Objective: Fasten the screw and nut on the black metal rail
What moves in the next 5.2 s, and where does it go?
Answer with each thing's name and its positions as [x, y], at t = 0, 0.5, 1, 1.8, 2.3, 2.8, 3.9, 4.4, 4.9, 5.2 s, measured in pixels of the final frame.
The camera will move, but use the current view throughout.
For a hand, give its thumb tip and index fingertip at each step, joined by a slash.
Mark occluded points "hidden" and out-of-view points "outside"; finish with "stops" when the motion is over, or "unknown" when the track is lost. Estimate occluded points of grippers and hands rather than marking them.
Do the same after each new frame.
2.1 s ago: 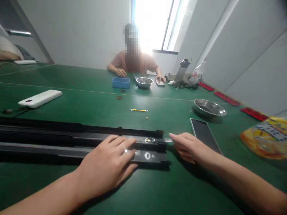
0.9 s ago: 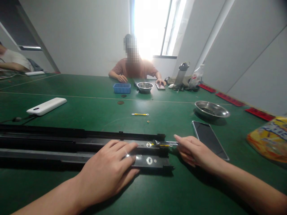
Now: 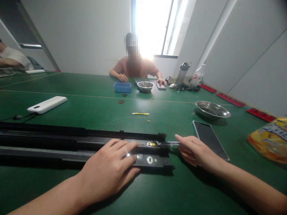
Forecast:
right hand: [175, 135]/[190, 154] [174, 136]/[190, 154] [173, 134]/[190, 153] [173, 138]/[189, 158] [173, 140]/[187, 158] [173, 140]/[186, 157] stops

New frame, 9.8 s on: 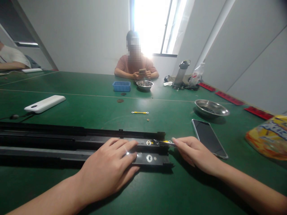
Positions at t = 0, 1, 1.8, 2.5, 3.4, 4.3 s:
small silver wrench: [165, 143] [166, 142] [159, 136] [162, 143] [158, 135] [164, 135]
right hand: [170, 139]/[183, 155] [172, 137]/[185, 154] [162, 127]/[179, 139] [168, 138]/[181, 151] [161, 127]/[177, 136] [171, 126]/[187, 139]

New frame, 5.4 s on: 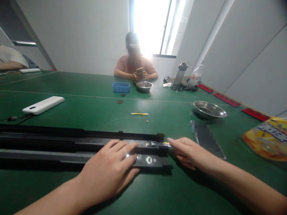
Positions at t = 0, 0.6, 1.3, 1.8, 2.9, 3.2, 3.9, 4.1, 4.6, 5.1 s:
small silver wrench: [161, 145] [162, 144] [163, 141] [161, 144] [162, 144] [162, 144] [161, 145] [162, 146] [163, 142] [157, 138]
right hand: [167, 139]/[181, 154] [167, 140]/[180, 155] [170, 134]/[185, 148] [166, 137]/[184, 150] [169, 139]/[182, 153] [169, 140]/[182, 153] [167, 141]/[181, 155] [169, 139]/[182, 155] [172, 138]/[185, 152] [161, 131]/[179, 136]

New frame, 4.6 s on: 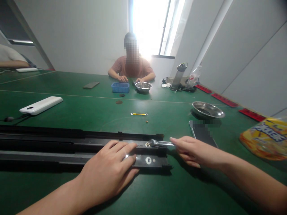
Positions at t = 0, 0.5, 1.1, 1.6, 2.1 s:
small silver wrench: [162, 143] [156, 138] [156, 139] [160, 145] [165, 142]
right hand: [171, 139]/[184, 152] [160, 131]/[178, 136] [159, 133]/[177, 140] [166, 139]/[180, 155] [172, 139]/[187, 155]

